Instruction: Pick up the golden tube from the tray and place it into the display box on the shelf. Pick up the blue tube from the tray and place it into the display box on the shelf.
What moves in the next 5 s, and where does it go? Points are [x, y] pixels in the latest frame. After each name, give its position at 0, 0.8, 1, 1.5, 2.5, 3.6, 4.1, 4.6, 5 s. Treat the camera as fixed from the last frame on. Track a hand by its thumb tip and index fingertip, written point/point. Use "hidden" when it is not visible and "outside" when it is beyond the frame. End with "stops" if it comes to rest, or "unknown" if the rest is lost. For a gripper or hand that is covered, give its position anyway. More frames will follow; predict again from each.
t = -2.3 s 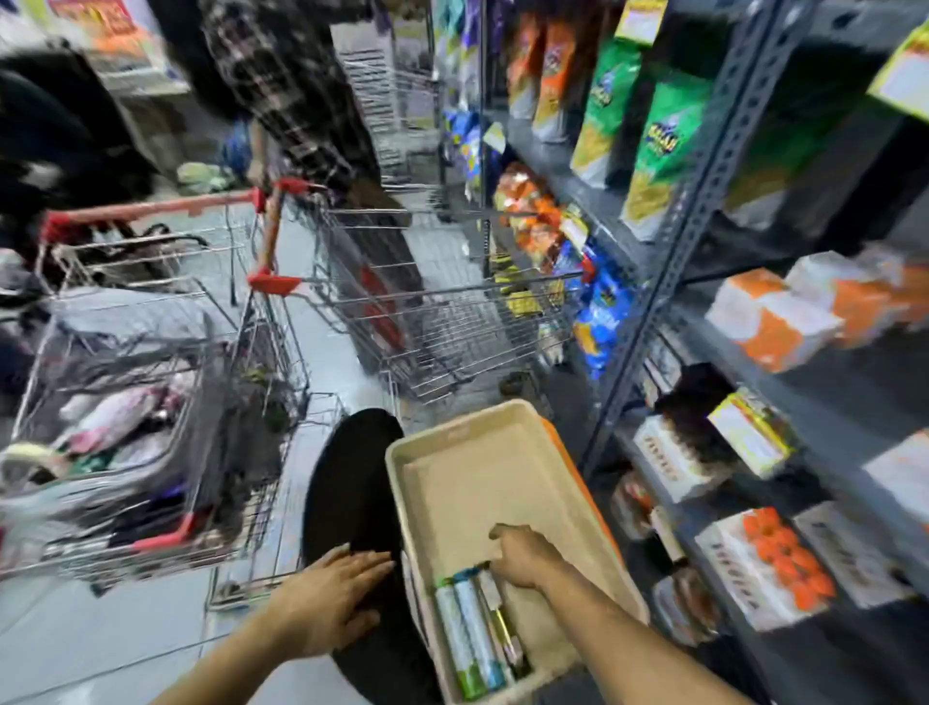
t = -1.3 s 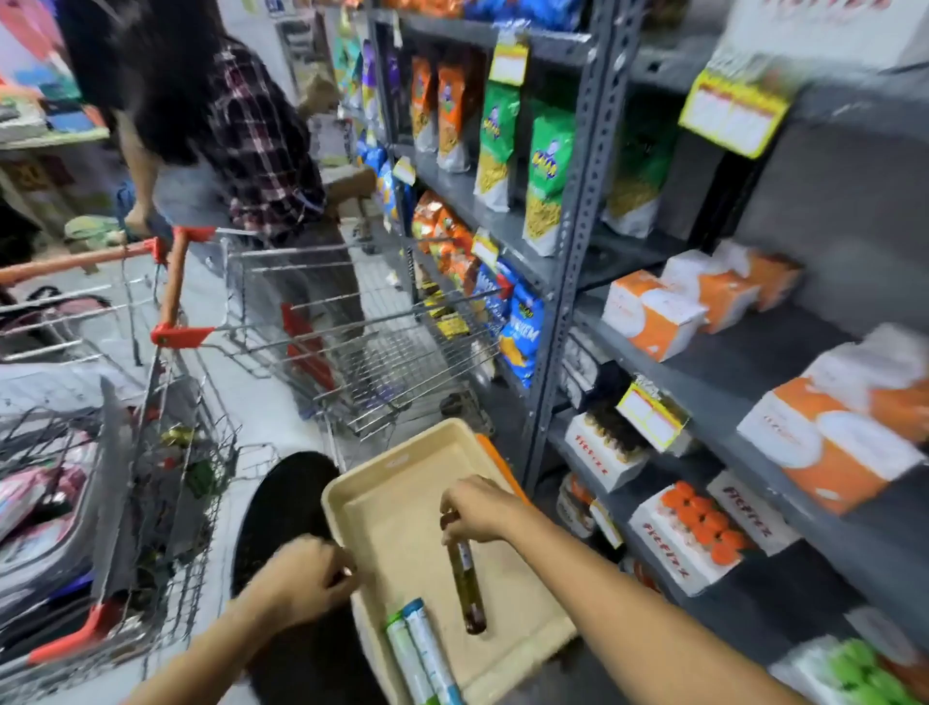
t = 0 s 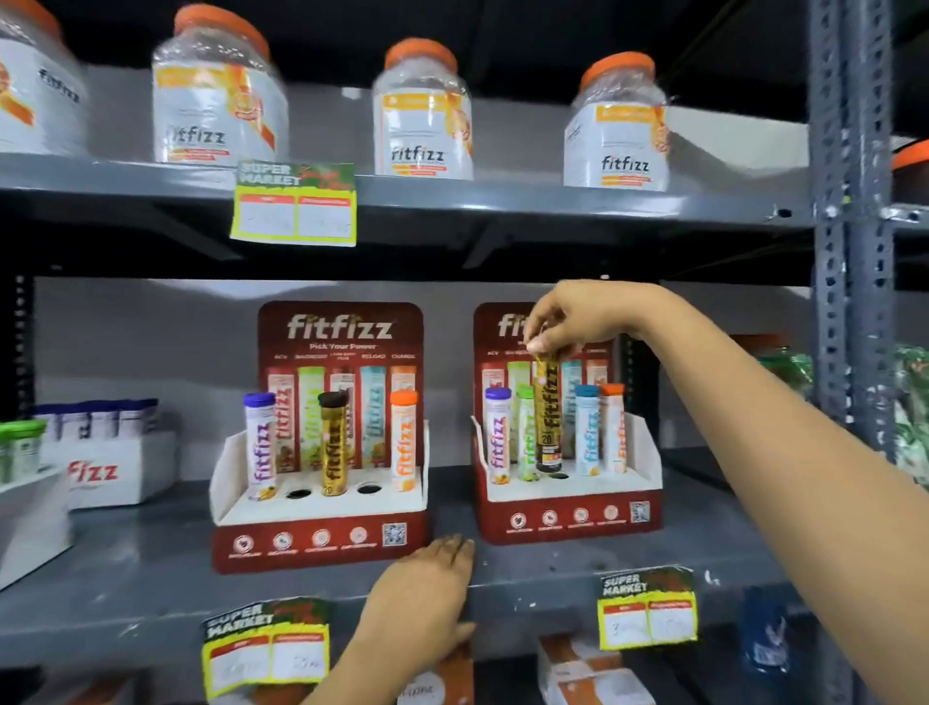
golden tube with dark cap: [547, 407] [562, 425] [563, 425] [563, 428] [537, 424] stops
left hand: [482, 608]/[476, 519] [468, 681]/[450, 585] [469, 677]/[451, 583] [471, 679]/[452, 585] outside/[408, 622] unknown
right hand: [528, 348]/[526, 344] [551, 377]/[550, 369] [558, 378]/[550, 371] [553, 381]/[548, 370] [457, 390]/[448, 361] unknown

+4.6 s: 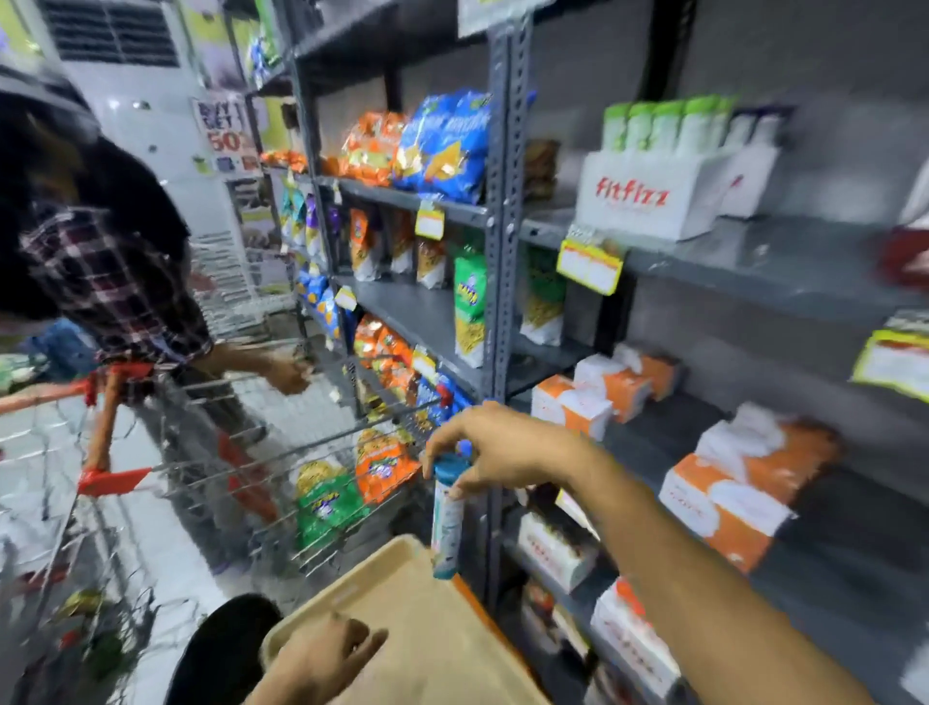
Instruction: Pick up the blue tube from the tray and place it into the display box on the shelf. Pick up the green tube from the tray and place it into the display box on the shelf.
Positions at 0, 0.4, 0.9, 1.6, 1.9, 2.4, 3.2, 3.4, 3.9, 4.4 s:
blue and white tube: [447, 516] [794, 214] outside outside outside outside stops
green and white tube: outside outside outside outside outside outside outside outside outside [411, 547]
left hand: [389, 626]/[343, 659] [685, 374]/[675, 375] outside [777, 367]/[822, 311] [780, 365]/[824, 309] [581, 485]/[617, 414] outside outside outside [380, 565]/[389, 551]
right hand: [453, 500]/[432, 479] [773, 132]/[753, 133] outside outside outside [748, 259]/[719, 218] outside outside outside [432, 510]/[421, 505]

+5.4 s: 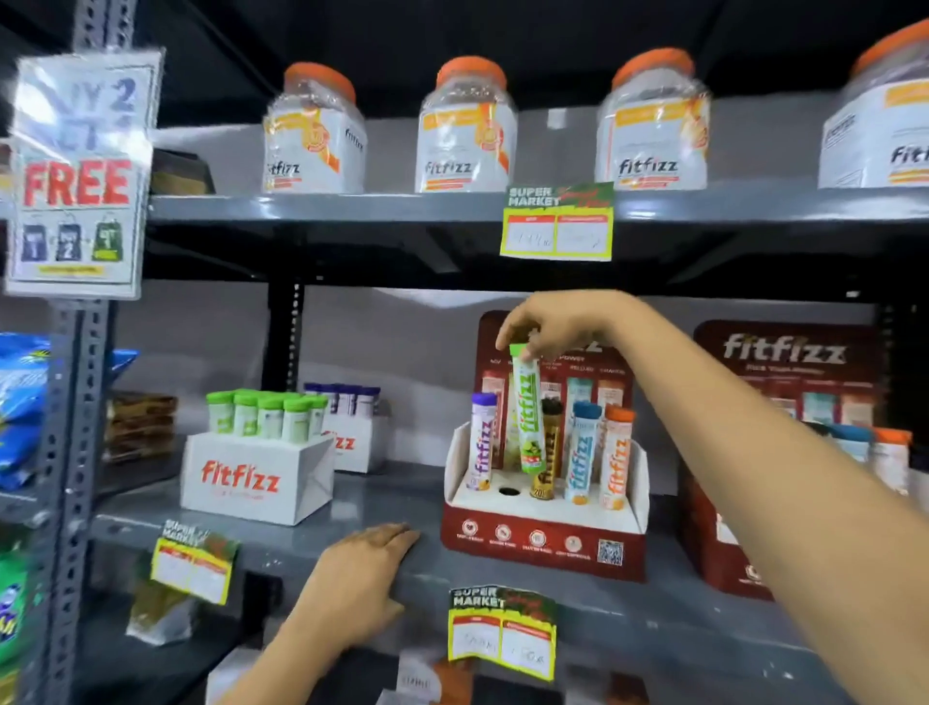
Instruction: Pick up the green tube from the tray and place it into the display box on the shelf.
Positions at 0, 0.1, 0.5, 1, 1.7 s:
green and white tube: [528, 408] [525, 416] [513, 433] [510, 437] [511, 445]
left hand: [398, 615]/[420, 539] [394, 630]/[416, 558] [403, 633]/[413, 563] [396, 633]/[411, 560] [394, 634]/[410, 561]
right hand: [522, 358]/[499, 348] [526, 367]/[504, 358] [515, 389]/[494, 377] [516, 394]/[492, 386] [517, 411]/[501, 385]

